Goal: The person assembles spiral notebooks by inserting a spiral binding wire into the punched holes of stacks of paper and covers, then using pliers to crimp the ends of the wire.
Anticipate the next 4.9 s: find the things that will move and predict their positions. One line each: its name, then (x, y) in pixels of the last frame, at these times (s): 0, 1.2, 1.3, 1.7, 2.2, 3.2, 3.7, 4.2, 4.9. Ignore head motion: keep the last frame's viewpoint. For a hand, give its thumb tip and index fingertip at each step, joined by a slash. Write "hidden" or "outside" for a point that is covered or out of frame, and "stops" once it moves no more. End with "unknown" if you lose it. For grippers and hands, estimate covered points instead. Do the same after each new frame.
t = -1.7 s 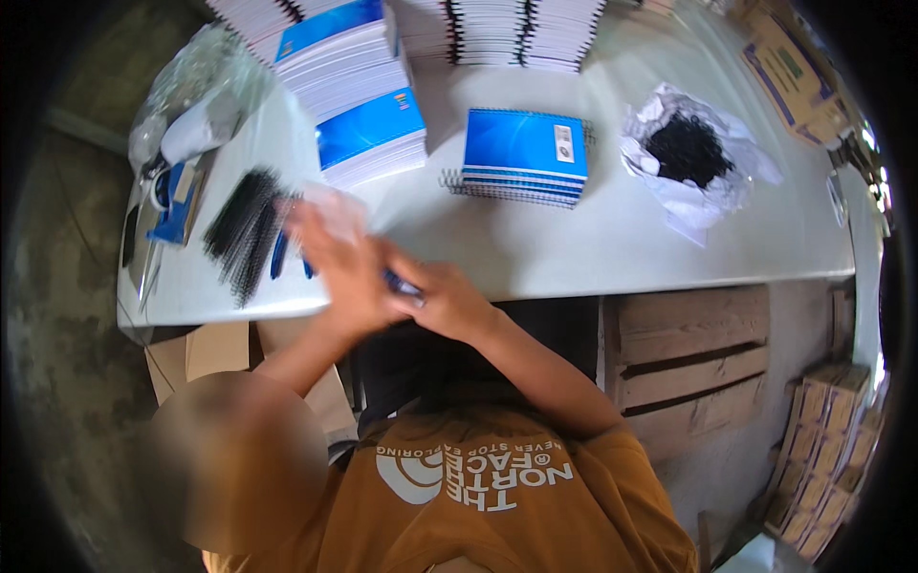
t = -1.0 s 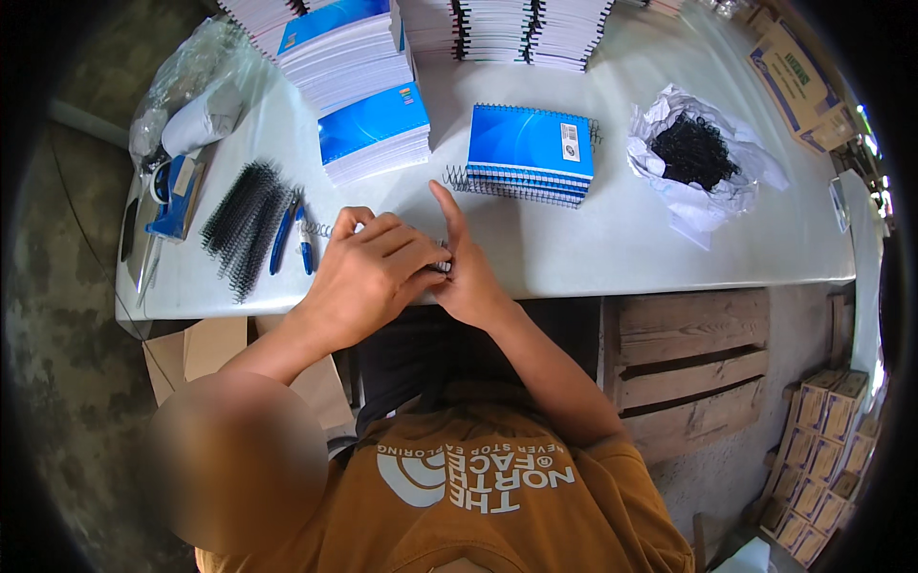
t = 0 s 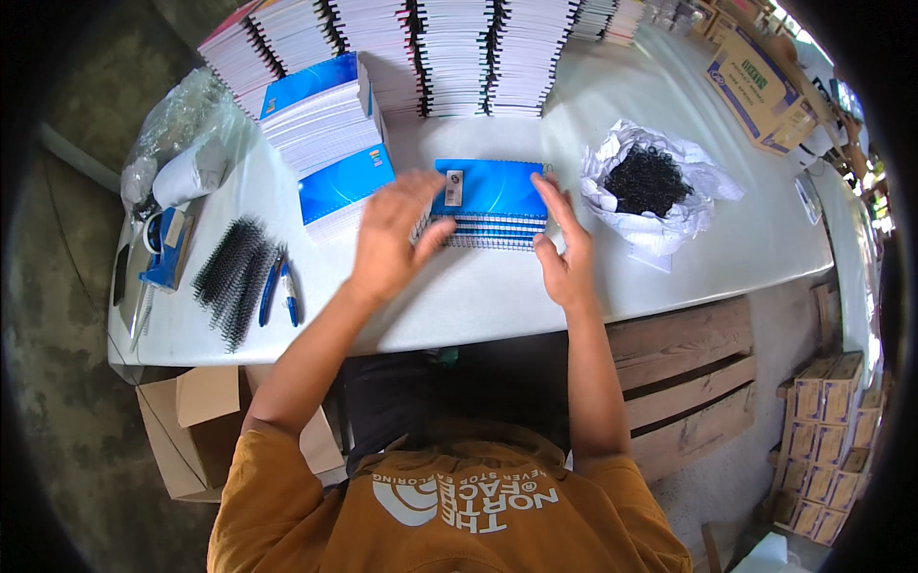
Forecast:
blue spiral notebook: (308, 85) (310, 68) (309, 67) (308, 69) (311, 69) (377, 295) (379, 289) stops
black spiral binding wire: hidden hidden hidden hidden hidden hidden (225, 269) (313, 281) (303, 277)
left hand: (434, 211)/(435, 177) (307, 90)/(293, 75) (305, 90)/(292, 74) (304, 89)/(292, 74) (311, 89)/(294, 74) (361, 308)/(342, 271) (234, 257)/(228, 257) (318, 273)/(323, 295) (325, 279)/(318, 270)
right hand: (539, 234)/(527, 192) outside outside outside (412, 327)/(321, 357) (399, 298)/(406, 248) (401, 294)/(385, 273) stops

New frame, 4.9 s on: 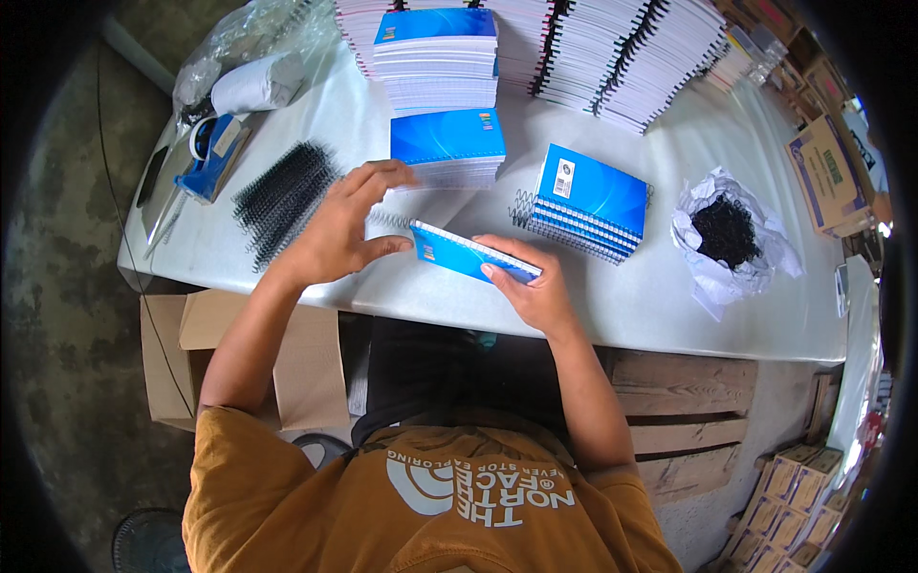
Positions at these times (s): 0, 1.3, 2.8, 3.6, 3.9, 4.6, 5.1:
blue spiral notebook: (472, 255) (453, 293) (450, 261) (490, 255) (580, 129) (607, 186) (610, 186)
black spiral binding wire: (384, 219) (426, 267) (454, 253) (495, 234) (546, 207) (625, 168) (628, 164)
left hand: (408, 228)/(403, 217) (449, 380)/(451, 312) (499, 299)/(491, 276) (514, 237)/(489, 175) (578, 162)/(580, 123) (436, 53)/(439, 38) (433, 57)/(439, 33)
right hand: (487, 266)/(479, 240) (464, 313)/(464, 265) (449, 282)/(481, 213) (521, 263)/(559, 221) (673, 226)/(669, 199) (645, 226)/(666, 212) (652, 232)/(674, 219)

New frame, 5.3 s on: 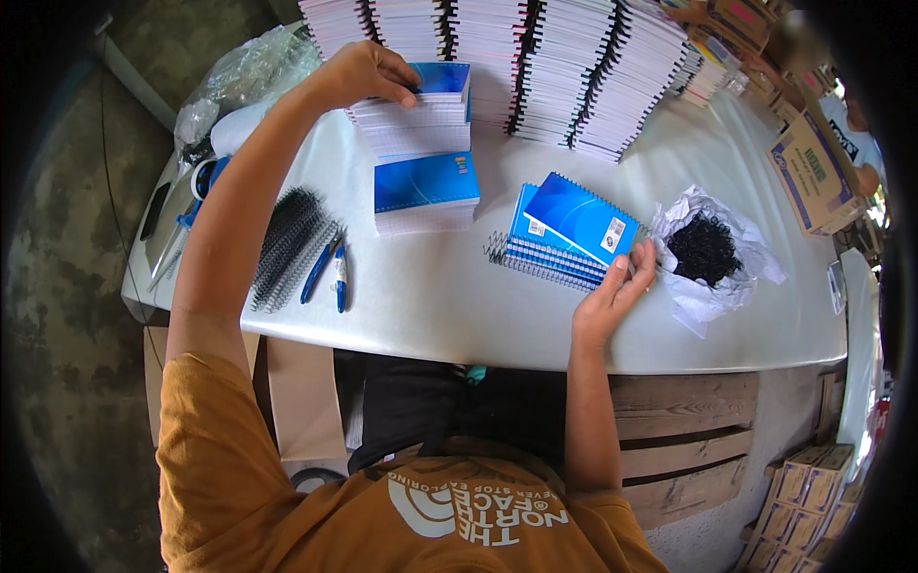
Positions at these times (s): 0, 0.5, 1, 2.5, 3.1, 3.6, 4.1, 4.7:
blue spiral notebook: (422, 79) (421, 80) (490, 300) (459, 294) (456, 302) (431, 341) (425, 346) (448, 336)
black spiral binding wire: hidden hidden hidden (383, 271) (385, 273) (388, 312) (405, 329) (447, 332)
left hand: (409, 104)/(415, 81) (408, 94)/(415, 79) (465, 309)/(478, 298) (392, 266)/(385, 287) (392, 299)/(408, 253) (430, 379)/(399, 295) (436, 367)/(389, 288) (471, 391)/(464, 322)
right hand: (624, 259)/(647, 243) (625, 261)/(645, 242) (541, 280)/(525, 248) (472, 302)/(466, 278) (470, 311)/(462, 286) (454, 349)/(438, 322) (450, 354)/(430, 326) (447, 340)/(438, 308)

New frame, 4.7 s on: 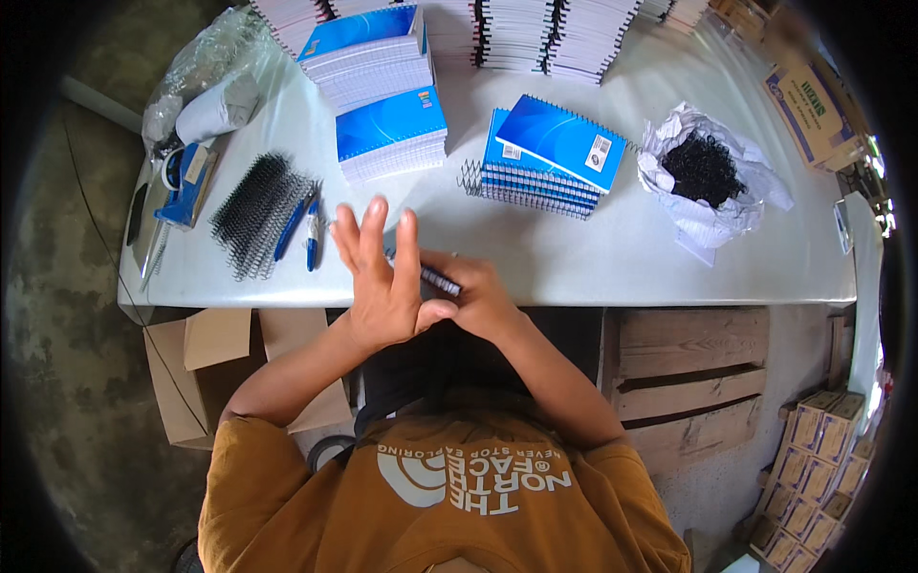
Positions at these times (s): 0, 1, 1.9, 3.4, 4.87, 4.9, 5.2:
blue spiral notebook: (430, 279) (465, 257) (549, 146) stops
blue spiral notebook: (359, 32) (359, 32) (359, 32) (463, 228) (440, 257) (440, 257) (448, 255)
black spiral binding wire: (427, 275) (474, 238) (557, 117) stops
left hand: (462, 336)/(444, 261) (466, 232)/(473, 198) (456, 95)/(436, 89) (444, 272)/(457, 230) (410, 258)/(405, 252) stops
right hand: (431, 283)/(416, 251) (475, 256)/(487, 221) (582, 165)/(607, 154) (498, 218)/(482, 190) (673, 238)/(719, 242) (674, 237)/(718, 240) (698, 234)/(718, 241)

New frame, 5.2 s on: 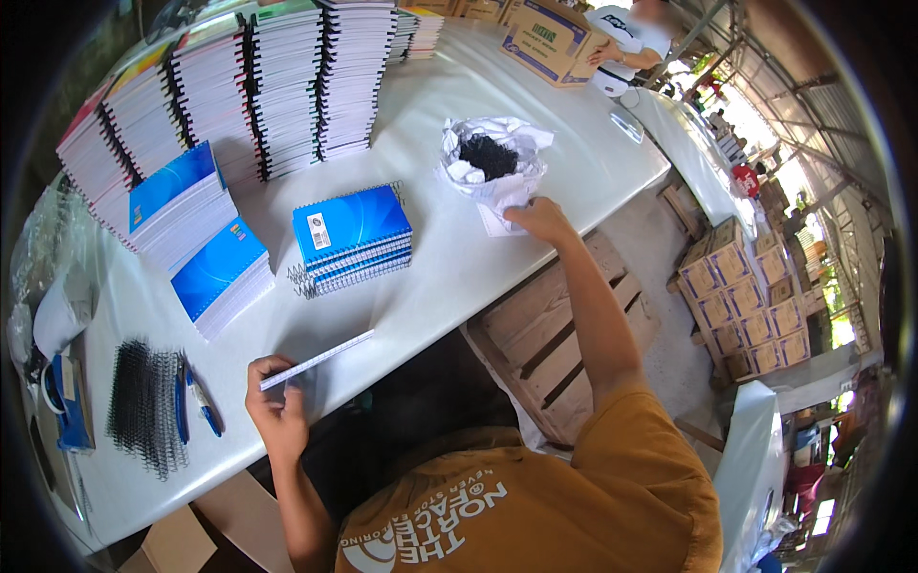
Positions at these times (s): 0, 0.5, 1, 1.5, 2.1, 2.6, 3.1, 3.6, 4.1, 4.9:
blue spiral notebook: (317, 360) (311, 362) (309, 362) (320, 359) (311, 356) (315, 355) (313, 355) (311, 349) (305, 343) (303, 346)
white paper wrap of black wire clippings: (489, 159) (478, 168) (473, 167) (476, 163) (462, 160) stops
left hand: (292, 383)/(285, 372) (290, 379)/(281, 372) (292, 379)/(282, 370) (295, 381)/(289, 370) (291, 381)/(285, 368) (291, 379)/(287, 366) (289, 376)/(283, 366) (290, 371)/(283, 362) (285, 381)/(273, 364) (146, 364)/(139, 354)
right hand: (501, 217)/(521, 211) (485, 236)/(497, 203) (484, 237)/(493, 207) (485, 230)/(500, 203) (478, 234)/(491, 209) (484, 236)/(502, 201) (507, 226)/(508, 205) (529, 218)/(515, 209) (324, 346)/(315, 322) (314, 343)/(302, 329)

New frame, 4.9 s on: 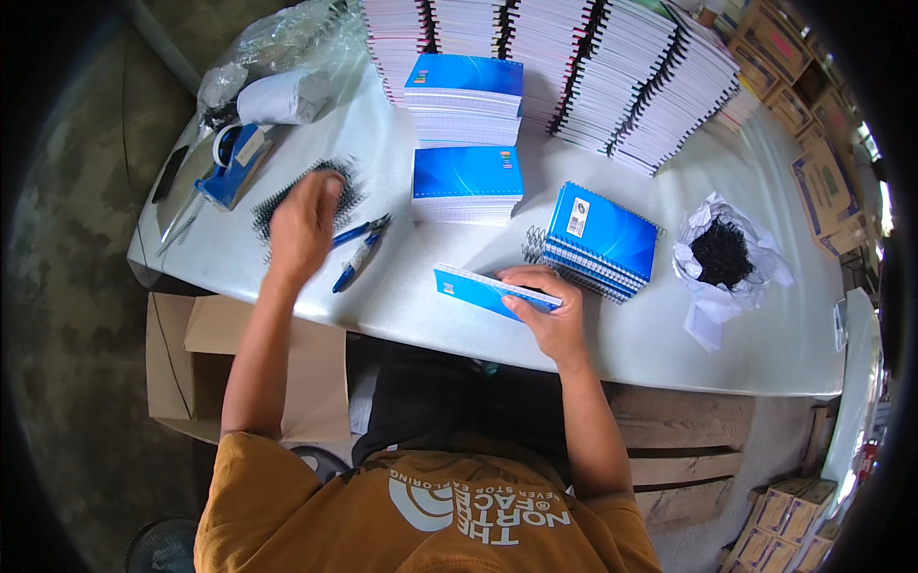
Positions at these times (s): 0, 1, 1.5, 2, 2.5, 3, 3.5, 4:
blue spiral notebook: (493, 294) (489, 298) (454, 341) (456, 344) (460, 315) (484, 326) (590, 223) (605, 226)
black spiral binding wire: (327, 180) (415, 270) (406, 311) (433, 323) (456, 306) (455, 307) (635, 220) (619, 200)
left hand: (343, 194)/(341, 182) (421, 291)/(433, 249) (444, 343)/(385, 255) (456, 384)/(424, 282) (481, 415)/(493, 349) (495, 349)/(504, 332) (577, 259)/(549, 203) (484, 196)/(491, 163)
right hand: (504, 299)/(504, 280) (496, 307)/(489, 283) (474, 343)/(464, 319) (468, 343)/(460, 316) (473, 330)/(494, 273) (471, 330)/(499, 271) (630, 290)/(655, 252) (643, 293)/(681, 260)

